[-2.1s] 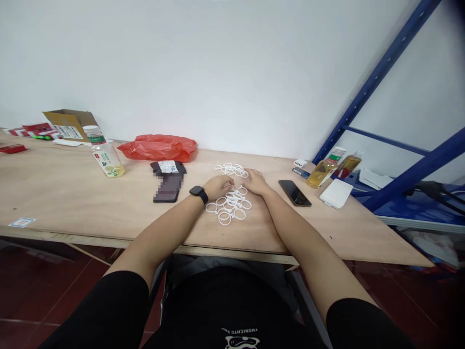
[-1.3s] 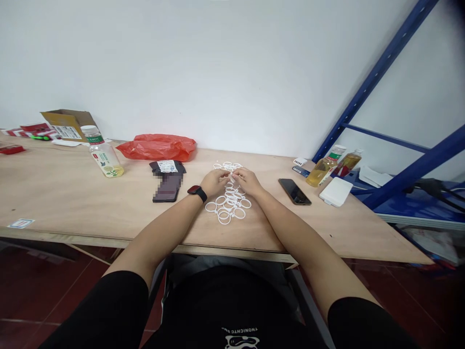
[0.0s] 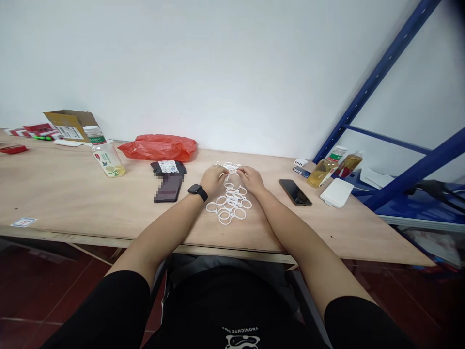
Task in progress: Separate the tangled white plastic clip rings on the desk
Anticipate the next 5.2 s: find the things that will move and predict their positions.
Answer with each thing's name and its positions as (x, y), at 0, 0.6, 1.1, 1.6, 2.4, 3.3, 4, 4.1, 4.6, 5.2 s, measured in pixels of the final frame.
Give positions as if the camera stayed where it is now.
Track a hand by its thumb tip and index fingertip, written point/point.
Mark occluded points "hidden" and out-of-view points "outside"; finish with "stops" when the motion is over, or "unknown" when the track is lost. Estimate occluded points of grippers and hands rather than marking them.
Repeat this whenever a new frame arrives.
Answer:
white plastic clip ring: (232, 172) (234, 190) hidden hidden hidden hidden hidden hidden hidden hidden
white plastic clip ring: hidden (240, 175) (236, 177) (230, 177) (229, 179) (233, 190) hidden hidden hidden hidden
white plastic clip ring: hidden hidden hidden hidden hidden hidden (229, 175) (230, 176) (228, 174) (231, 189)
left hand: (226, 174)/(228, 175) (232, 189)/(233, 189) (231, 184)/(230, 186) (230, 181)/(232, 176) (230, 176)/(229, 177) (234, 185)/(234, 188) (229, 178)/(231, 176) (230, 177)/(231, 177) (227, 173)/(227, 175) (230, 187)/(232, 187)
right hand: (239, 172)/(235, 170) (242, 180)/(242, 176) (243, 177)/(239, 175) (231, 178)/(227, 177) (230, 176)/(230, 178) (242, 178)/(237, 174) (231, 176)/(227, 175) (230, 175)/(227, 175) (230, 172)/(228, 173) (232, 176)/(231, 173)

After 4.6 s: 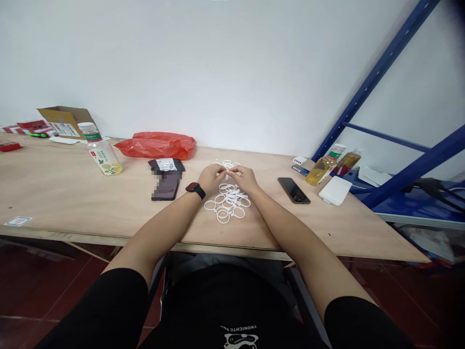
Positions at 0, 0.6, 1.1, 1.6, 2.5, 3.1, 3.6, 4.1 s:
white plastic clip ring: (227, 173) (229, 187) hidden hidden hidden hidden hidden hidden
white plastic clip ring: hidden hidden (229, 176) (227, 174) (225, 171) (223, 171) (214, 170) hidden
left hand: (225, 171)/(226, 173) (229, 185)/(230, 186) (225, 178)/(226, 179) (223, 178)/(224, 170) (222, 173)/(222, 174) (226, 173)/(224, 170) (211, 169)/(213, 167) (210, 171)/(210, 164)

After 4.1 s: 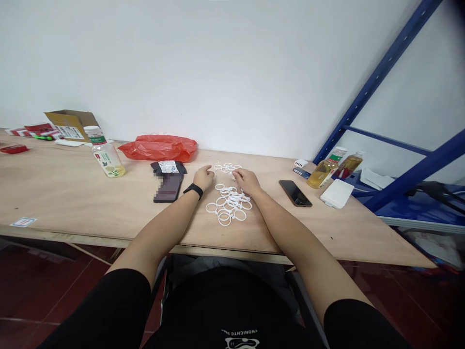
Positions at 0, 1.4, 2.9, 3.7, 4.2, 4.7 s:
left hand: (212, 174)/(212, 167) (227, 175)/(227, 174) (227, 172)/(229, 173) unknown
right hand: (234, 173)/(231, 175) (229, 176)/(227, 173) (231, 173)/(229, 171) (232, 182)/(233, 182) stops

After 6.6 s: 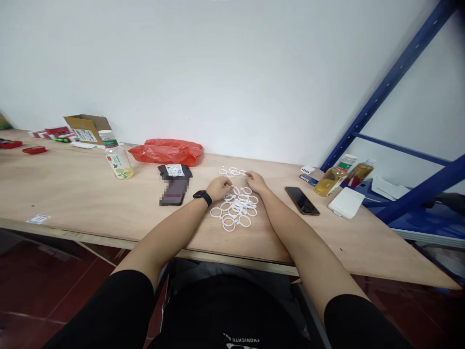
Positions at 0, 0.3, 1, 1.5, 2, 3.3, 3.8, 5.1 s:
white plastic clip ring: (243, 174) (242, 173) (233, 180) (232, 182) (233, 183) (232, 189) hidden hidden
white plastic clip ring: hidden hidden hidden hidden hidden (235, 176) (229, 179) (236, 191)
left hand: (232, 187)/(231, 188) (232, 197)/(234, 196) (232, 186)/(234, 177) (232, 187)/(233, 176) (233, 187)/(236, 179) (236, 189)/(233, 192) (227, 181)/(227, 176) (233, 191)/(232, 194)
right hand: (246, 178)/(243, 174) (245, 179)/(242, 173) (239, 181)/(235, 178) (237, 184)/(233, 180) (235, 185)/(233, 184) (238, 180)/(238, 180) (234, 182)/(232, 181) (238, 178)/(236, 178)

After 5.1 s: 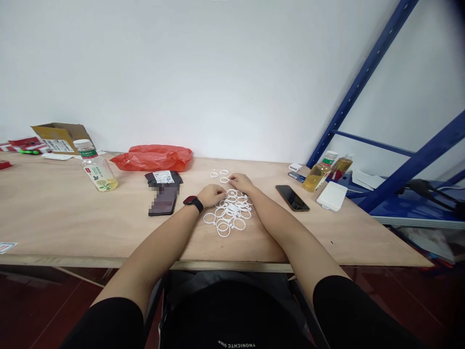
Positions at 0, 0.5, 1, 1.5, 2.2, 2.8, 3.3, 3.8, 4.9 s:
white plastic clip ring: (224, 172) (224, 172) (224, 172) (224, 172) (221, 174) (224, 183) (221, 184) (223, 185) hidden
left hand: (226, 194)/(225, 197) (224, 187)/(225, 178) (225, 186)/(226, 182) (222, 187)/(223, 185) (222, 195)/(223, 195) (223, 189)/(223, 186) (223, 183)/(223, 184) (222, 184)/(223, 185) (219, 191)/(219, 192)
right hand: (230, 181)/(228, 180) (230, 182)/(227, 178) (226, 184)/(223, 184) (226, 177)/(227, 175) (226, 179)/(221, 177) (226, 183)/(223, 182) (222, 184)/(222, 183) (222, 185)/(225, 183) (217, 180)/(213, 178)

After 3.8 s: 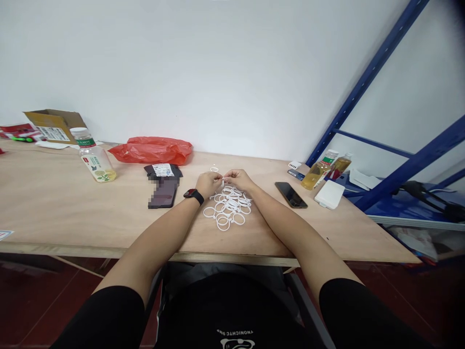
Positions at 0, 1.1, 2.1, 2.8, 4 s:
white plastic clip ring: (214, 170) (214, 170) (224, 178) (224, 178) hidden
left hand: (221, 178)/(223, 179) (219, 185)/(219, 186) (225, 178)/(227, 178) (224, 176)/(226, 178) (221, 219)/(230, 188)
right hand: (222, 179)/(225, 178) (216, 174)/(213, 172) (225, 177)/(223, 177) (225, 176)/(224, 176) (238, 216)/(229, 186)

